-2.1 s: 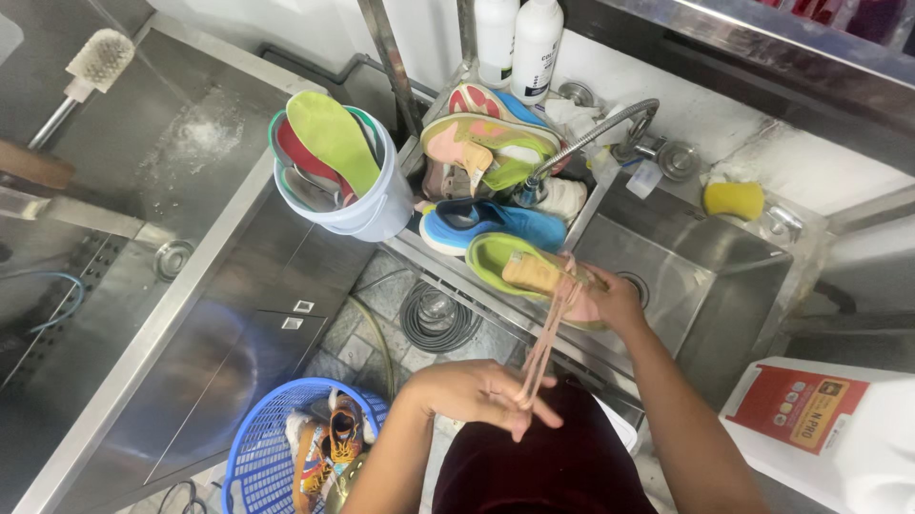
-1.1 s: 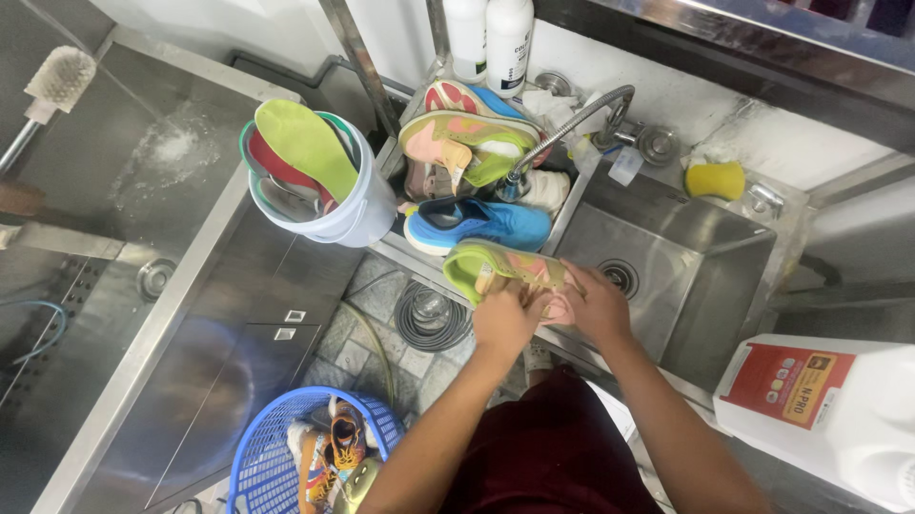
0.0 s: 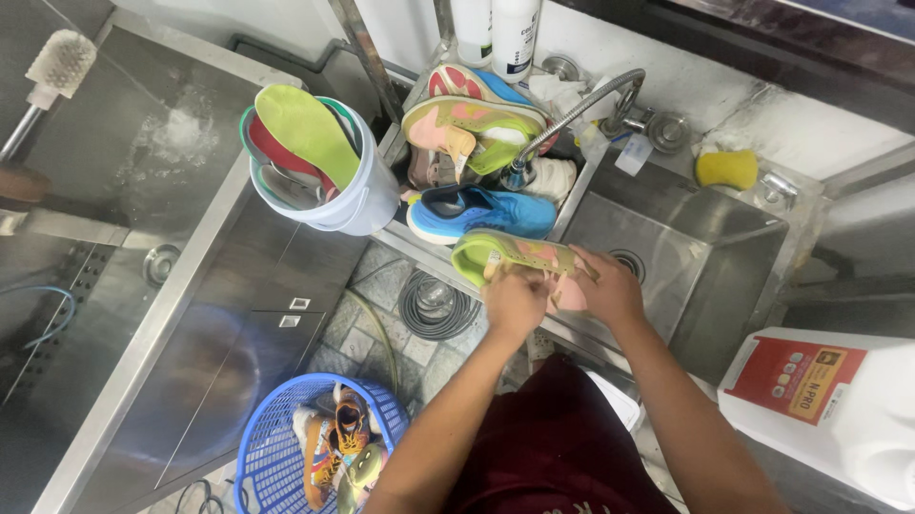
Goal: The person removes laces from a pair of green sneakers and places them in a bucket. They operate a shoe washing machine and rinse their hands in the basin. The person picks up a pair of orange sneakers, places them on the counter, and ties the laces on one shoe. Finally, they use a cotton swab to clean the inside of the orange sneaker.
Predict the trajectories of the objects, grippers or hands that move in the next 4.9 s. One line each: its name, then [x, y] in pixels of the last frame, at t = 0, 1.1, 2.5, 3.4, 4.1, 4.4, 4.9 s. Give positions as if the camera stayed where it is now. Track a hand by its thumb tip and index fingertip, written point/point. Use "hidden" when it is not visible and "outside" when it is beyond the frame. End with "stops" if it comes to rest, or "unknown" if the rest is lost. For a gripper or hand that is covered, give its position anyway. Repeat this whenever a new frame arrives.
green and pink sneaker: [520, 268] [525, 267] [502, 277] [515, 282] [516, 282] [501, 270] [517, 286]
pink shoelace: [545, 280] [493, 218] [485, 237] [556, 271] [545, 277] [515, 276] [545, 275]
left hand: [556, 284]/[550, 282] [545, 306]/[546, 293] [541, 280]/[535, 275] [534, 299]/[528, 292] [542, 297]/[541, 293] [509, 253]/[509, 251] [539, 302]/[529, 300]
right hand: [573, 273]/[572, 246] [562, 298]/[559, 290] [537, 295]/[538, 288] [613, 247]/[607, 248] [602, 258]/[598, 256] [523, 308]/[521, 300] [621, 226]/[615, 226]

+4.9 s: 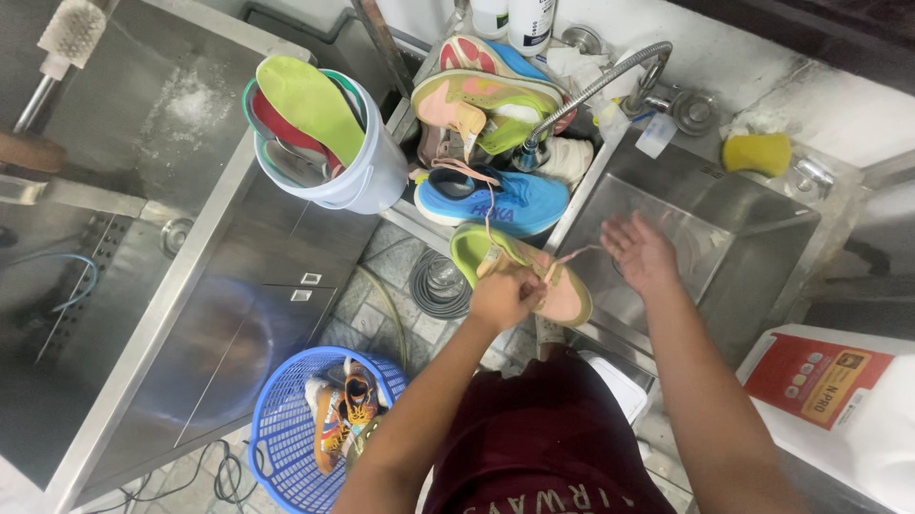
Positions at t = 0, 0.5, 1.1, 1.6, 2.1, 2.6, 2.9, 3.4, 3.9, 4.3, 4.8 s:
green and pink sneaker: [522, 274] [512, 262] [523, 262] [520, 259] [522, 261] [525, 256] [514, 255] [514, 255] [520, 253] [511, 251] [521, 257]
pink shoelace: [552, 263] [543, 268] [755, 246] [547, 257] [568, 268] [826, 198] [670, 202] [384, 176] [321, 123] [334, 147] [334, 147]
left hand: [543, 292]/[533, 289] [527, 301]/[536, 247] [533, 292]/[542, 244] [532, 289]/[541, 243] [531, 289]/[544, 245] [534, 284]/[541, 239] [550, 265]/[534, 205] [377, 188]/[394, 183] [361, 150]/[341, 146] [508, 253]/[500, 240] [504, 252]/[508, 238]
right hand: [634, 215]/[629, 215] [548, 285]/[548, 286] outside [565, 282]/[579, 254] [582, 280]/[582, 282] [883, 200]/[856, 207] [624, 214]/[618, 219] [487, 197]/[487, 146] [548, 252]/[554, 226] [515, 230]/[513, 221] [518, 225]/[521, 221]

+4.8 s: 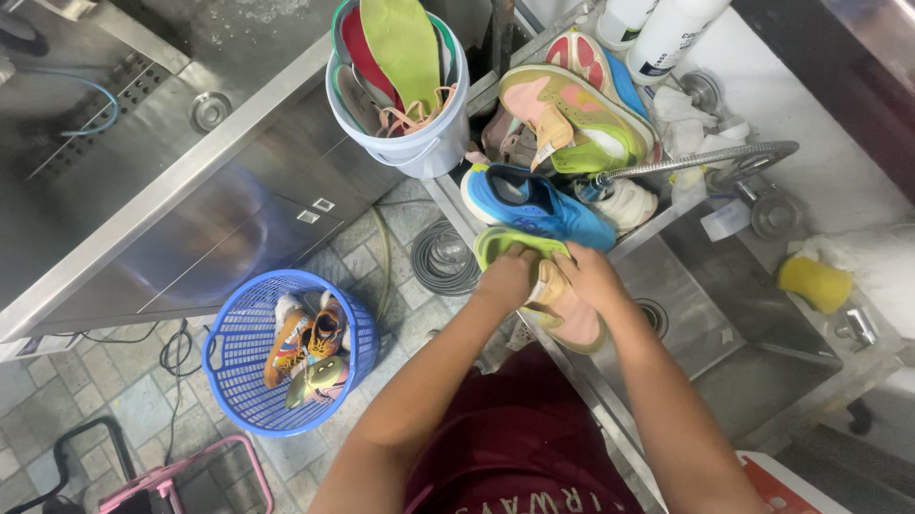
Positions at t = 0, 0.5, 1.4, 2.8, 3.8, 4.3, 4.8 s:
green and pink sneaker: [543, 287] [545, 286] [545, 288] [560, 298] [566, 250] [564, 199] hidden
green insole with grey underside: hidden hidden hidden [547, 263] [374, 38] [378, 62] [378, 62]
left hand: [528, 273]/[538, 261] [520, 270]/[514, 272] [532, 280]/[526, 279] [549, 272]/[558, 259] [384, 98]/[364, 78] [215, 152]/[213, 146] [149, 182]/[146, 179]
right hand: [554, 254]/[558, 250] [555, 256]/[554, 245] [559, 255]/[556, 243] [585, 261]/[572, 261] [593, 242]/[596, 220] [588, 218]/[632, 166] unknown

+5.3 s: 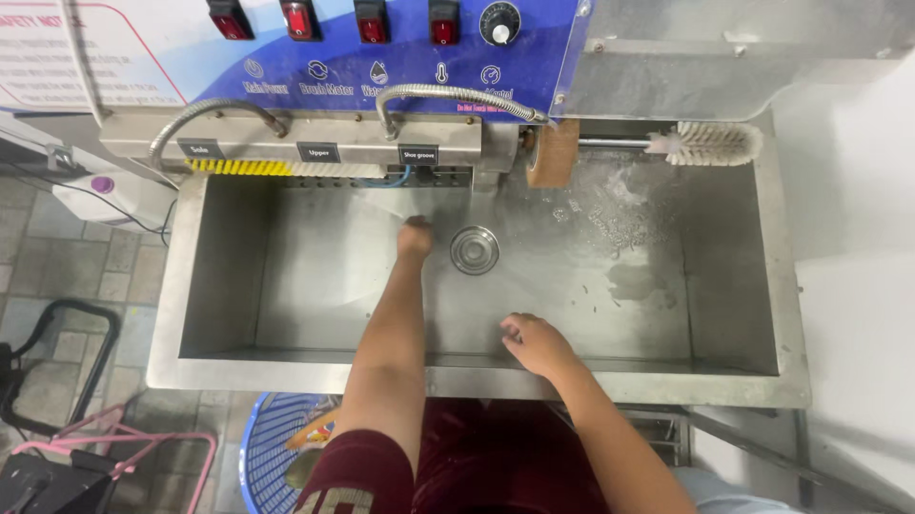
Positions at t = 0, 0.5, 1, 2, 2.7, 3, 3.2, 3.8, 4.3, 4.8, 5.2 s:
left hand: [430, 222]/[425, 214] [461, 200]/[451, 192] [466, 205]/[455, 192] [461, 285]/[448, 254] [434, 337]/[425, 317] [467, 338]/[476, 320] [453, 305]/[455, 282] [509, 332]/[501, 320] [419, 309]/[412, 305] [434, 316]/[429, 318] [453, 294]/[444, 302]
right hand: [507, 342]/[505, 327] [550, 322]/[549, 313] [553, 316]/[552, 307] [567, 306]/[582, 291] [549, 346]/[560, 334] [533, 322]/[540, 321] [585, 311]/[603, 292] [544, 314]/[540, 302] [585, 290]/[602, 292] [613, 259]/[614, 259] [617, 292]/[627, 283]

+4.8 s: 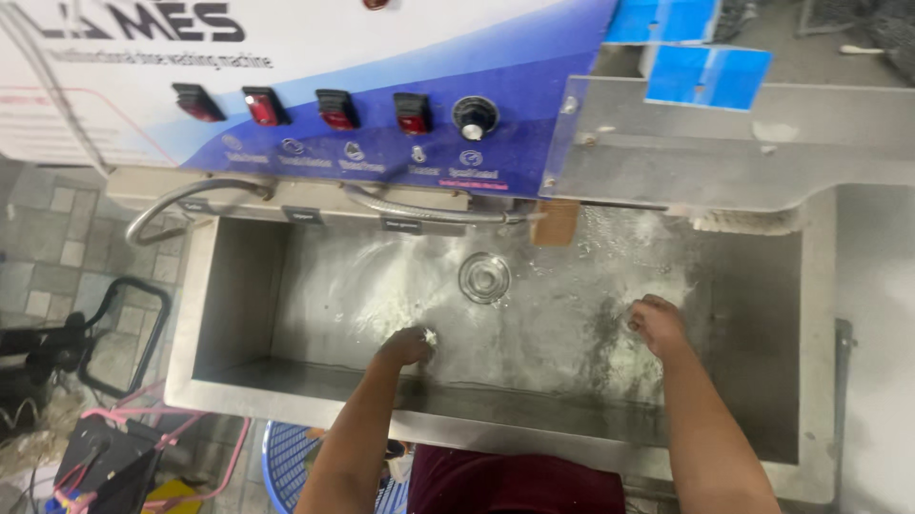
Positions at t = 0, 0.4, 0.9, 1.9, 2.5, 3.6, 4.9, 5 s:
left hand: [437, 345]/[432, 345] [456, 326]/[448, 330] [450, 334]/[443, 316] [433, 391]/[430, 369] [434, 390]/[430, 370] [430, 393]/[427, 376] outside outside
right hand: [628, 302]/[630, 301] [629, 339]/[644, 325] [608, 327]/[623, 310] [531, 402]/[540, 385] [531, 403]/[538, 390] [532, 402]/[539, 392] outside outside

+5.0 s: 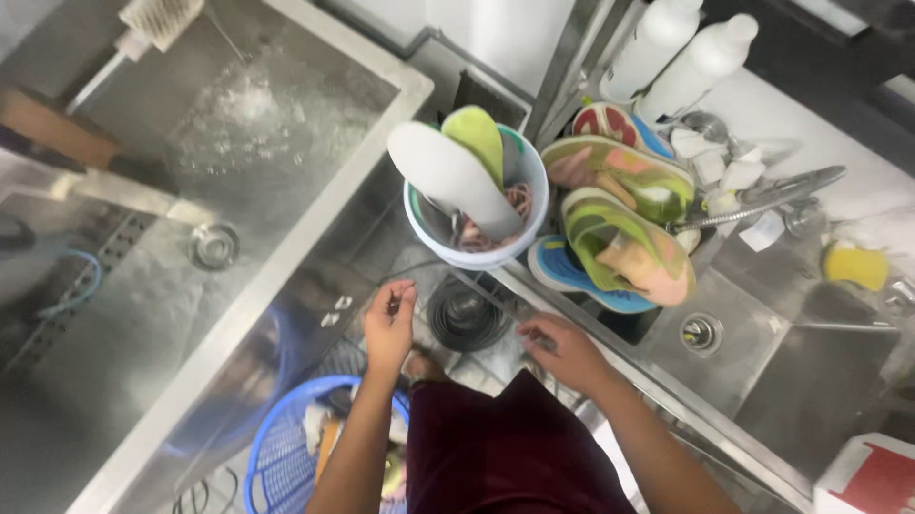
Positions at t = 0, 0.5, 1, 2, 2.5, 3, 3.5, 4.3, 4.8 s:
orange patterned sneaker: hidden [335, 458] [335, 458] [340, 449] [285, 513] outside [471, 433] [562, 326] [606, 333]
orange patterned sneaker: [375, 422] [375, 422] [375, 422] [372, 426] [341, 432] [464, 454] [689, 365] [674, 318] [775, 318]
left hand: [412, 288]/[412, 282] [433, 403]/[431, 400] outside [338, 460]/[327, 460] outside outside [473, 491]/[460, 475] [571, 362]/[554, 347] [619, 369]/[592, 349]
right hand: [526, 344]/[520, 327] [547, 345]/[539, 334] [458, 414]/[453, 405] [367, 414]/[359, 394] [347, 404]/[326, 387] [491, 426]/[458, 416] [709, 330]/[662, 310] [681, 356]/[699, 284] [770, 351]/[816, 290]

